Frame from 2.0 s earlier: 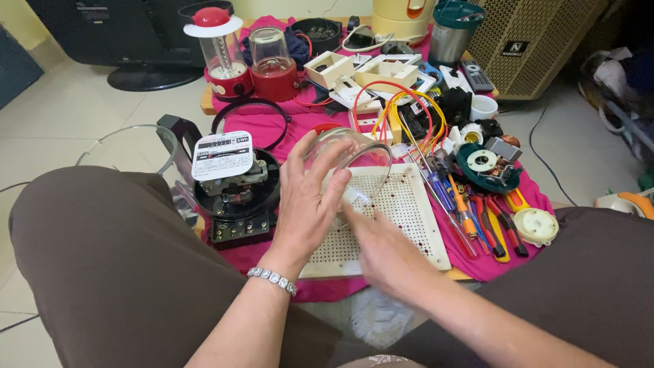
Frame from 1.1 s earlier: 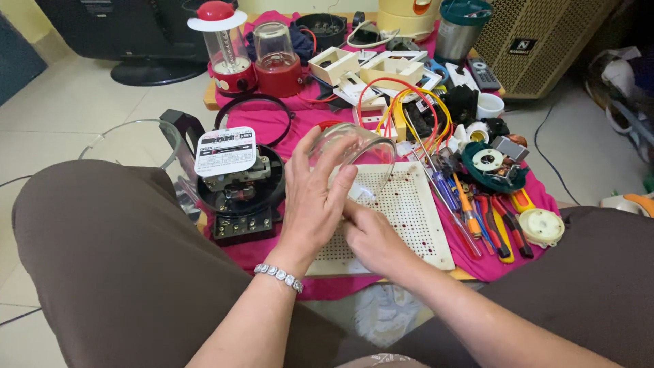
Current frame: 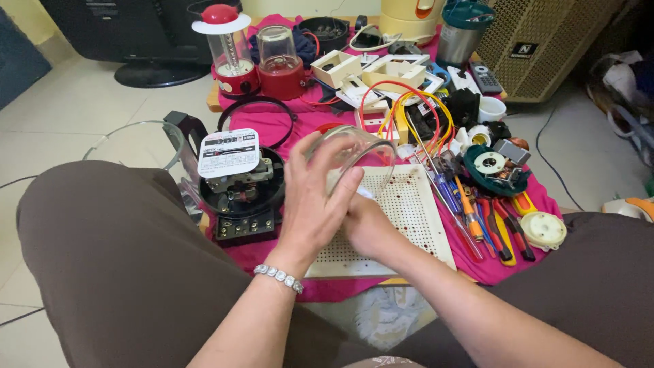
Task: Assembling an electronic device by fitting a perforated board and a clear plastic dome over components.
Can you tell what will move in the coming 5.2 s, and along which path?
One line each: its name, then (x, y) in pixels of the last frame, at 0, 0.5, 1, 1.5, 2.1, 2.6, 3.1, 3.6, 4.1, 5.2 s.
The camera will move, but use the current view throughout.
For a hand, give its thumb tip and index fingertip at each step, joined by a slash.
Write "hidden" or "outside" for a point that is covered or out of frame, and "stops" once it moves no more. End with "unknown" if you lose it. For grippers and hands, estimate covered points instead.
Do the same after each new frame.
left hand: (363, 173)/(355, 142) (355, 168)/(354, 136) (364, 179)/(365, 144) (364, 176)/(363, 139) (363, 177)/(363, 143) (363, 178)/(365, 144) (372, 180)/(348, 147) (351, 166)/(349, 135) (346, 163)/(351, 135) (335, 168)/(343, 137)
right hand: (341, 216)/(328, 213) (345, 206)/(346, 206) (351, 196)/(341, 201) (373, 247)/(346, 211) (370, 248)/(348, 212) (360, 215)/(344, 198) (347, 230)/(333, 219) (345, 222)/(331, 214) (358, 252)/(331, 218) (338, 198)/(338, 200)

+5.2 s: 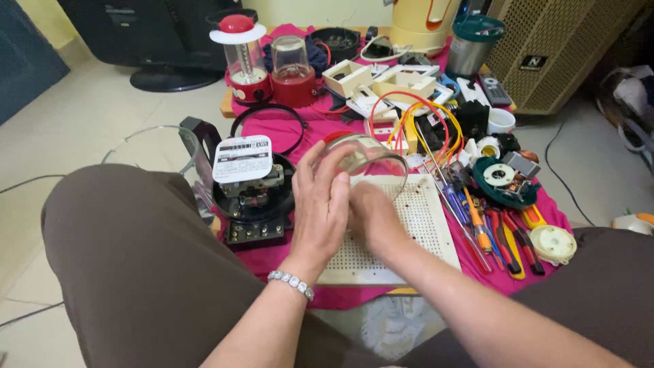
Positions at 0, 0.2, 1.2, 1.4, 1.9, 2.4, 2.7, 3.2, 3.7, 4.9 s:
clear dome cover: (364, 176) (364, 176) (366, 170) (367, 171) (367, 175) (376, 188) stops
left hand: (345, 178)/(354, 148) (347, 178)/(352, 144) (364, 182)/(364, 146) (370, 183)/(364, 147) (360, 173)/(356, 143) (349, 172)/(349, 146) stops
right hand: (346, 206)/(346, 208) (330, 206)/(328, 211) (350, 197)/(349, 192) (347, 193)/(349, 194) (352, 182)/(360, 200) (359, 172)/(358, 166) (345, 178)/(341, 171) (344, 214)/(344, 213) (370, 191)/(377, 181) (359, 186)/(355, 153)

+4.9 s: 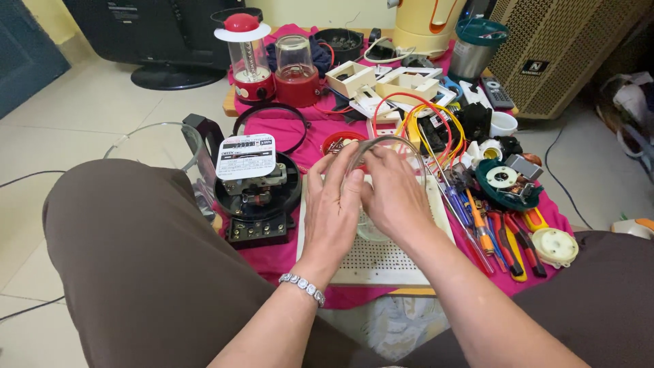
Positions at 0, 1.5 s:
left hand: (359, 173)/(357, 144) (346, 170)/(346, 142)
right hand: (366, 186)/(362, 153) (349, 201)/(338, 199)

